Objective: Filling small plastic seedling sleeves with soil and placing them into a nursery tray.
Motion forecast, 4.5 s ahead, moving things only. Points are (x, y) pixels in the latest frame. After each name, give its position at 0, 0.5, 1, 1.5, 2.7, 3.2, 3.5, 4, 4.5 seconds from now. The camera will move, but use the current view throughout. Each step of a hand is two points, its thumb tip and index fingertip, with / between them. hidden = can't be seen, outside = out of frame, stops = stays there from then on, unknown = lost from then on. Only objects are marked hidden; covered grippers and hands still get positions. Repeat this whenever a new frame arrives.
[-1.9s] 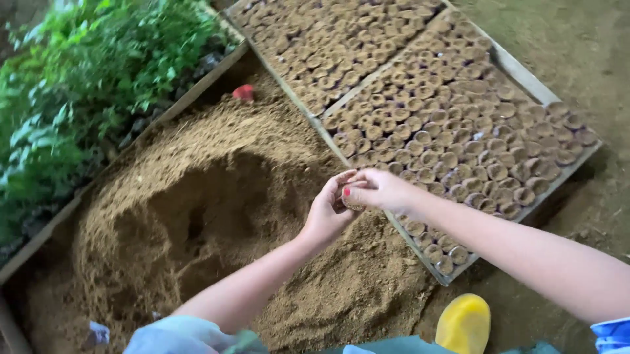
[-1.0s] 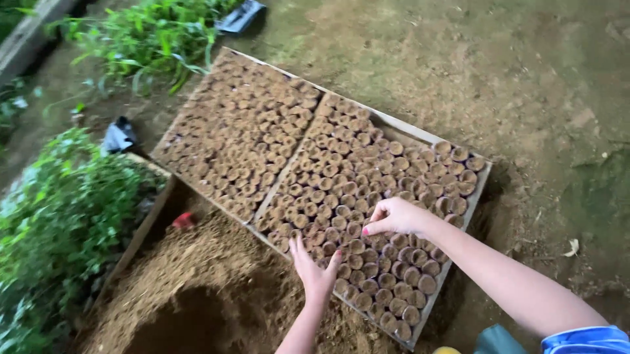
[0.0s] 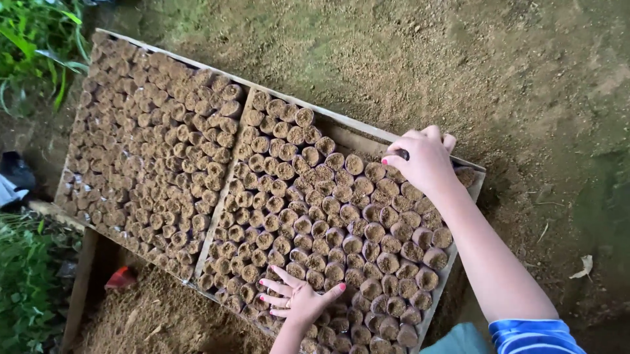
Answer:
soil-filled plastic seedling sleeve: (396, 157) (396, 156) (390, 162) (388, 168) hidden hidden hidden hidden hidden
left hand: (345, 284)/(272, 270) (344, 286)/(271, 271) (343, 285)/(273, 270) (319, 271)/(278, 263) outside outside outside outside outside
right hand: (384, 161)/(389, 151) (390, 153)/(409, 137) (387, 171)/(388, 158) (296, 250)/(271, 259) outside outside outside outside outside

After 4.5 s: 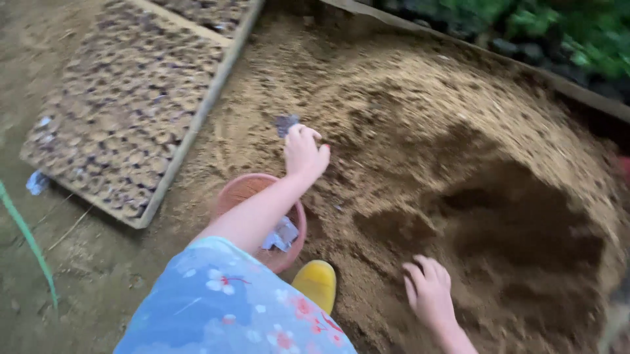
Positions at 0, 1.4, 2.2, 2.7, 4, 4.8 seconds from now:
small bluish-purple plastic seedling sleeve: (285, 125) (471, 215) (498, 288) (477, 262) (477, 247) (436, 256)
left hand: (325, 147)/(317, 139) (439, 273)/(460, 230) (491, 284)/(486, 262) (481, 251)/(479, 241) (476, 250)/(478, 247) (435, 261)/(449, 267)
right hand: (406, 278)/(406, 266) (481, 243)/(479, 232) (494, 291)/(496, 296) (504, 282)/(500, 277) (488, 243)/(498, 232) (451, 201)/(469, 181)

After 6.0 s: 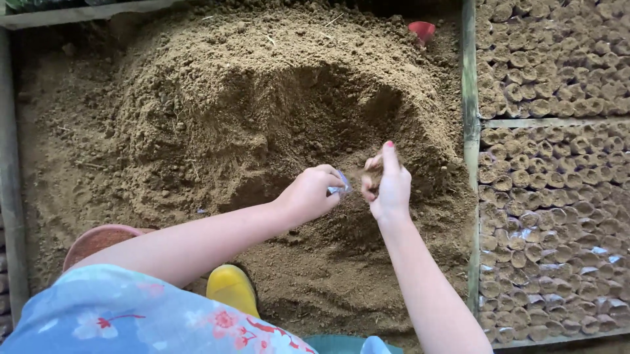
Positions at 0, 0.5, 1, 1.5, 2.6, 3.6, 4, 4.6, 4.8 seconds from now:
small bluish-purple plastic seedling sleeve: (339, 186) (341, 192) (345, 192) (343, 188) (346, 182) (346, 178) (356, 176) (354, 173) (350, 171)
left hand: (337, 195)/(344, 190) (345, 201)/(344, 197) (348, 201)/(349, 194) (348, 200)/(349, 187) (342, 196)/(349, 178) (341, 191)/(349, 171) (336, 179)/(354, 150) (344, 187)/(354, 166) (351, 186)/(353, 163)
right hand: (386, 142)/(372, 167) (400, 144)/(385, 174) (398, 148)/(380, 178) (372, 161)/(361, 177) (362, 188)/(361, 171) (351, 177)/(359, 154) (357, 176)/(366, 155) (381, 172)/(371, 152) (363, 177)/(354, 170)

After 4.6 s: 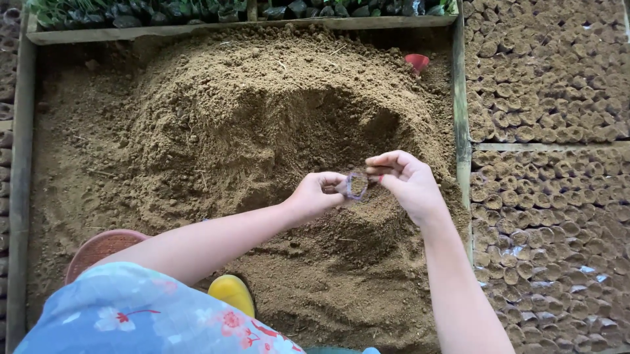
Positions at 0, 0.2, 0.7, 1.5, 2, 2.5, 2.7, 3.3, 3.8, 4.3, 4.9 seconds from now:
small bluish-purple plastic seedling sleeve: (355, 186) (351, 184) (349, 184) (349, 187) (345, 187) (337, 189) (337, 190) (343, 196) (340, 195) (341, 192) (346, 196)
left hand: (346, 199)/(356, 180) (353, 198)/(355, 177) (349, 199)/(349, 174) (352, 194)/(352, 171) (348, 202)/(349, 177) (340, 205)/(341, 177) (338, 205)/(340, 180) (343, 211)/(346, 186) (347, 211)/(345, 184) (347, 208)/(345, 181) (349, 211)/(349, 185)
right hand: (381, 185)/(373, 167) (364, 191)/(355, 185) (369, 187)/(363, 177) (351, 199)/(356, 174) (360, 170)/(362, 166) (352, 223)/(347, 216) (370, 205)/(360, 201) (355, 196)/(354, 174) (368, 194)/(366, 188) (373, 194)/(361, 186) (352, 178)/(355, 169)

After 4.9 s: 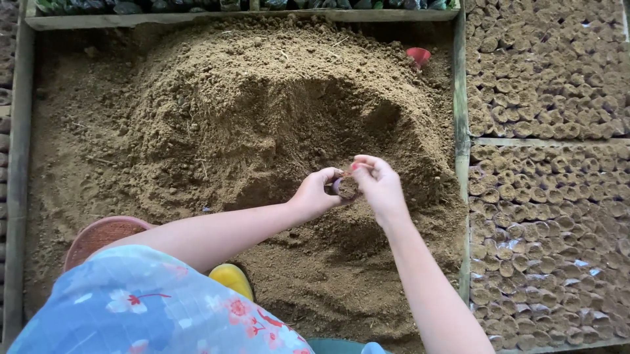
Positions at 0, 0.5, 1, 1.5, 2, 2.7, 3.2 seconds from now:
small bluish-purple plastic seedling sleeve: (345, 187) (347, 182) (356, 183) (363, 187) (411, 208) (381, 208) (383, 198)
left hand: (348, 201)/(348, 175) (353, 196)/(353, 172) (359, 200)/(363, 172) (364, 203)/(367, 177) (380, 257)/(368, 183) (382, 216)/(378, 207) (382, 196)/(386, 206)
right hand: (351, 168)/(354, 159) (344, 178)/(353, 164) (358, 177)/(363, 168) (367, 182)/(371, 172) (410, 198)/(413, 179) (388, 199)/(384, 189) (392, 195)/(390, 172)

